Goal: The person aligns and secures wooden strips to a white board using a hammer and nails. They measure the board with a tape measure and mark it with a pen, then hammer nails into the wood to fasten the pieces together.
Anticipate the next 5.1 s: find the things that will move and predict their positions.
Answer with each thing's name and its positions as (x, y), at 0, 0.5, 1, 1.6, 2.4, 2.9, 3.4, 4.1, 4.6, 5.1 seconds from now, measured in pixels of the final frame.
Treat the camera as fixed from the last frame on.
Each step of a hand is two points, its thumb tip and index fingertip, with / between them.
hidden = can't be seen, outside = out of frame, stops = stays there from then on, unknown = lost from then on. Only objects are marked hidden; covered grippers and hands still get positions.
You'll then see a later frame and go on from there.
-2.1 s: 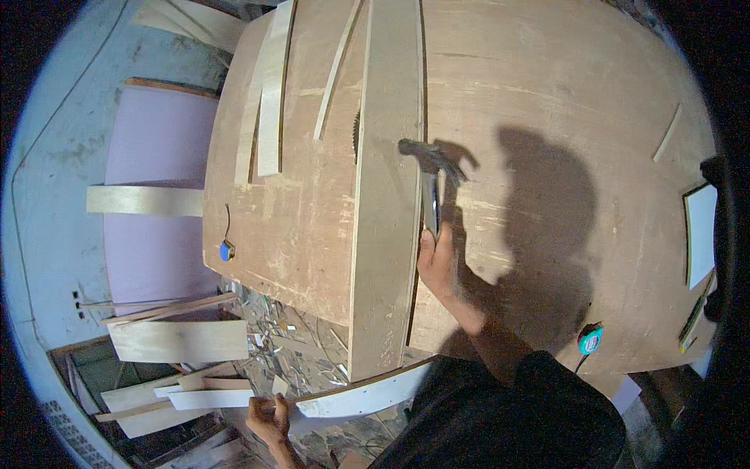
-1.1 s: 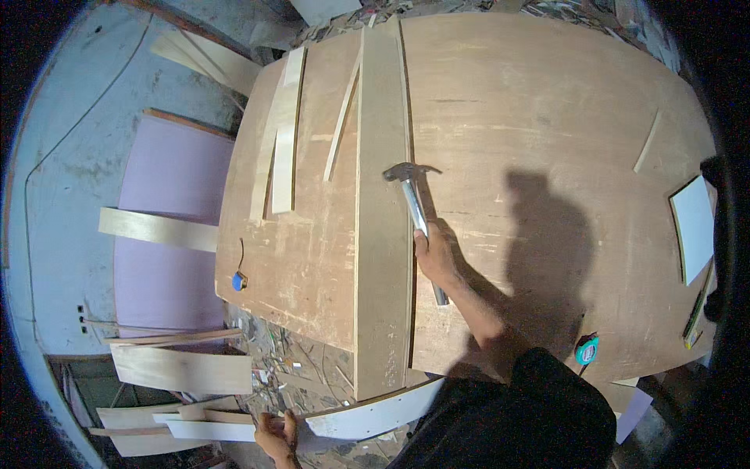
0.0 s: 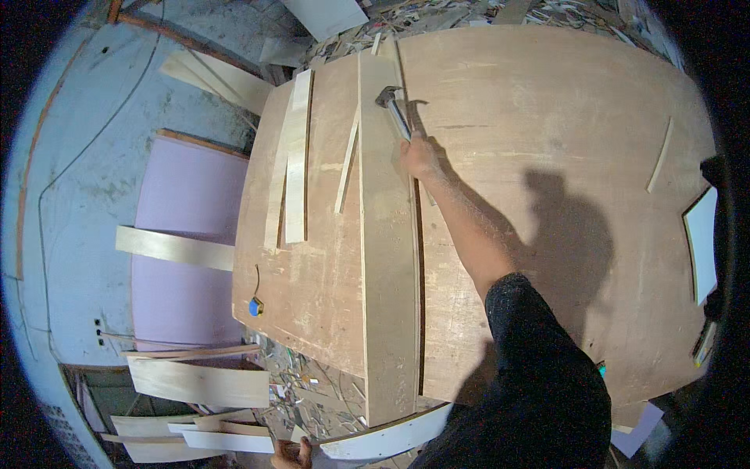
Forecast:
claw hammer: (403, 129) (400, 124) (405, 141) (569, 248) stops
T-shaped white board and plywood saw fence: (390, 240) (389, 235) (392, 247) (360, 362) (460, 316) (467, 292) (477, 297) (478, 294) (479, 289) (477, 282)
left hand: (299, 439)/(294, 446) (301, 435)/(295, 440) (307, 437)/(295, 444) (334, 465)/(335, 455) (448, 447)/(452, 440) (389, 387)/(383, 380) (393, 371)/(383, 370) (394, 362)/(395, 364) (389, 362)/(391, 367) (382, 357)/(382, 363)
right hand: (404, 141)/(414, 140) (397, 140)/(404, 141) (406, 148)/(417, 146) (557, 284)/(559, 268) (520, 415)/(518, 408) (539, 411)/(533, 407) (542, 411)/(533, 411) (538, 416)/(533, 417) (542, 412)/(543, 408) (533, 408)/(536, 402)

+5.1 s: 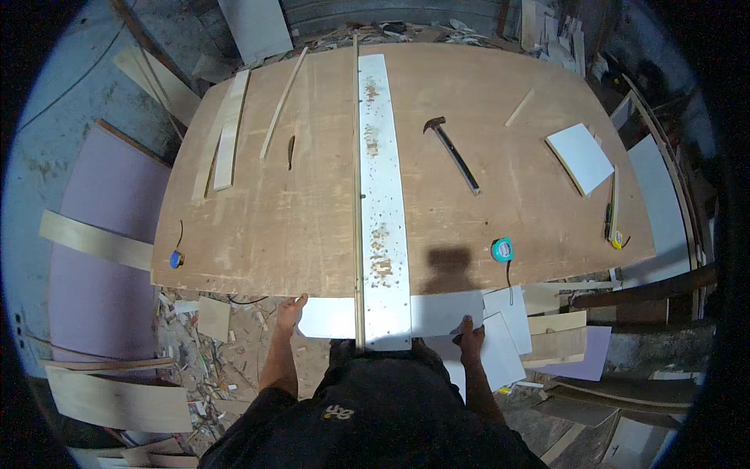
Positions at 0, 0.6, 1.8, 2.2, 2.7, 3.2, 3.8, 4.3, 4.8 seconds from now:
T-shaped white board and plywood saw fence: (381, 197) (393, 187) (393, 187) (393, 187) (393, 187) (393, 187) (392, 169) (391, 165) (388, 164)
teal and pink tape measure: (502, 250) (490, 232) (232, 238) (249, 232) (222, 171) (254, 167) stops
left hand: (303, 295)/(303, 304) (308, 313)/(304, 316) (249, 264)/(259, 237) (262, 254)/(272, 228) (245, 181)/(248, 181) (275, 176)/(274, 175) (278, 176)/(277, 177) stops
right hand: (466, 318)/(467, 319) (493, 231)/(509, 222) (274, 254)/(277, 248) (270, 242)/(272, 239) (345, 186)/(338, 190) (339, 208)/(337, 209) (371, 214)/(391, 209) (371, 208)/(383, 211) (369, 209)/(380, 211)

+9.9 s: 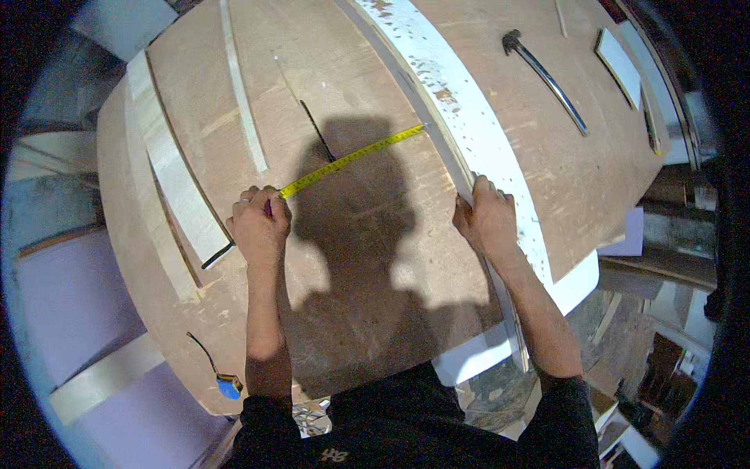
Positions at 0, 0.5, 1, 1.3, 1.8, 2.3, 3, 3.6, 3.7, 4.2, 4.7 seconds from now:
T-shaped white board and plywood saw fence: (469, 120) (465, 120) (464, 122) (464, 121) (465, 120) (464, 119) (468, 122) (468, 121) (469, 121) (469, 121) (462, 143)
teal and pink tape measure: (270, 205) (267, 206) (267, 209) (267, 208) (267, 208) (267, 208) (270, 208) (270, 209) (270, 209) (270, 210) (251, 207)
left hand: (275, 195)/(272, 193) (274, 196)/(269, 194) (273, 197)/(269, 194) (273, 196)/(267, 193) (274, 196)/(268, 193) (274, 195)/(268, 192) (274, 195)/(271, 192) (276, 197)/(270, 193) (276, 197)/(270, 193) (274, 198)/(269, 192) (260, 195)/(254, 195)
right hand: (464, 200)/(479, 191) (466, 201)/(481, 194) (468, 202)/(482, 193) (467, 203)/(482, 190) (468, 203)/(483, 190) (467, 203)/(482, 191) (471, 202)/(484, 195) (472, 203)/(486, 198) (472, 202)/(486, 198) (472, 204)/(487, 199) (446, 197)/(461, 182)

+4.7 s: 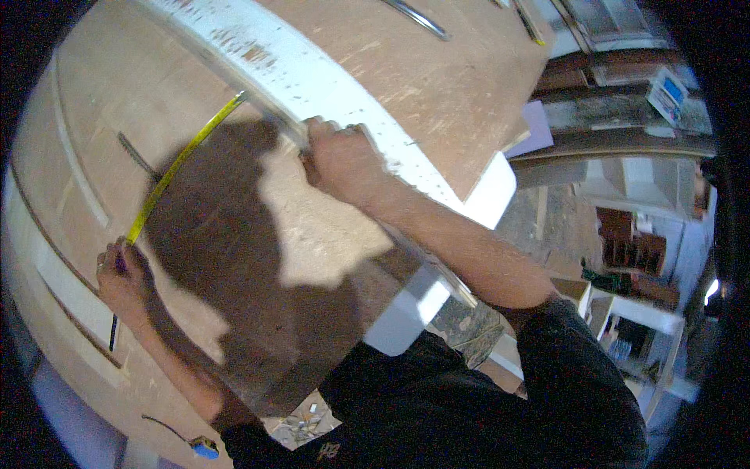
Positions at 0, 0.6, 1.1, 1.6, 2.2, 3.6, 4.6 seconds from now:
claw hammer: (404, 9) (404, 9) (404, 9) (404, 9) (404, 9) (342, 29) outside
T-shaped white board and plywood saw fence: (307, 91) (311, 104) (314, 108) (287, 107) (302, 125) (302, 107) (294, 103)
teal and pink tape measure: (122, 258) (122, 257) (155, 301) (170, 332) stops
left hand: (125, 241)/(123, 244) (123, 242)/(118, 245) (159, 282)/(155, 280) (316, 232)/(291, 217) (342, 197)/(298, 191) (348, 193)/(307, 184) (355, 191)/(308, 188)
right hand: (309, 156)/(320, 134) (297, 159)/(302, 140) (297, 172)/(300, 143) (274, 152)/(275, 146) (332, 52)/(338, 31) (371, 67)/(361, 57) (284, 13)/(285, 3)

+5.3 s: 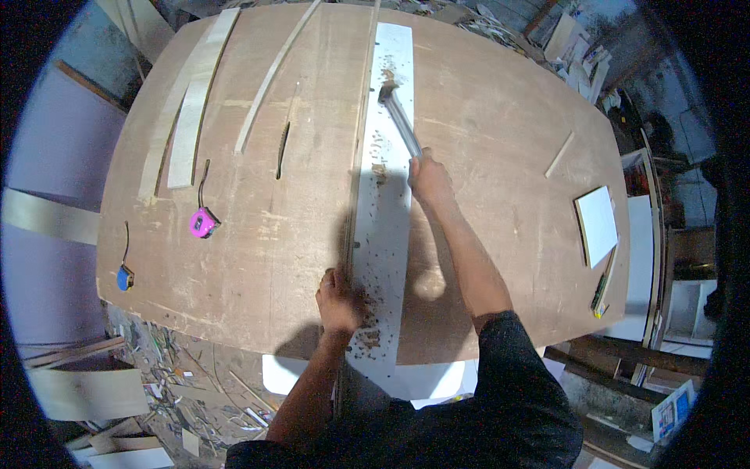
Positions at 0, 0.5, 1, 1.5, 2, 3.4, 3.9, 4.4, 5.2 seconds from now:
claw hammer: (404, 129) (415, 153) (425, 312) (404, 304) (410, 312) (419, 323) (456, 194) (444, 189) (423, 90)
T-shaped white board and plywood saw fence: (380, 211) (380, 212) (379, 220) (380, 217) (382, 222) (385, 216) (384, 209) (383, 209) (383, 192)
left hand: (358, 291)/(340, 261) (362, 285)/(341, 259) (362, 282)/(341, 251) (362, 278)/(341, 252) (365, 277)/(343, 250) (359, 273)/(343, 247) (362, 259)/(342, 242) (363, 244)/(344, 227) (361, 241)/(343, 221)
right hand: (413, 160)/(425, 159) (422, 182)/(431, 178) (420, 344)/(428, 333) (414, 334)/(424, 327) (419, 334)/(430, 331) (424, 346)/(431, 339) (441, 226)/(447, 229) (444, 209)/(446, 217) (424, 107)/(432, 113)

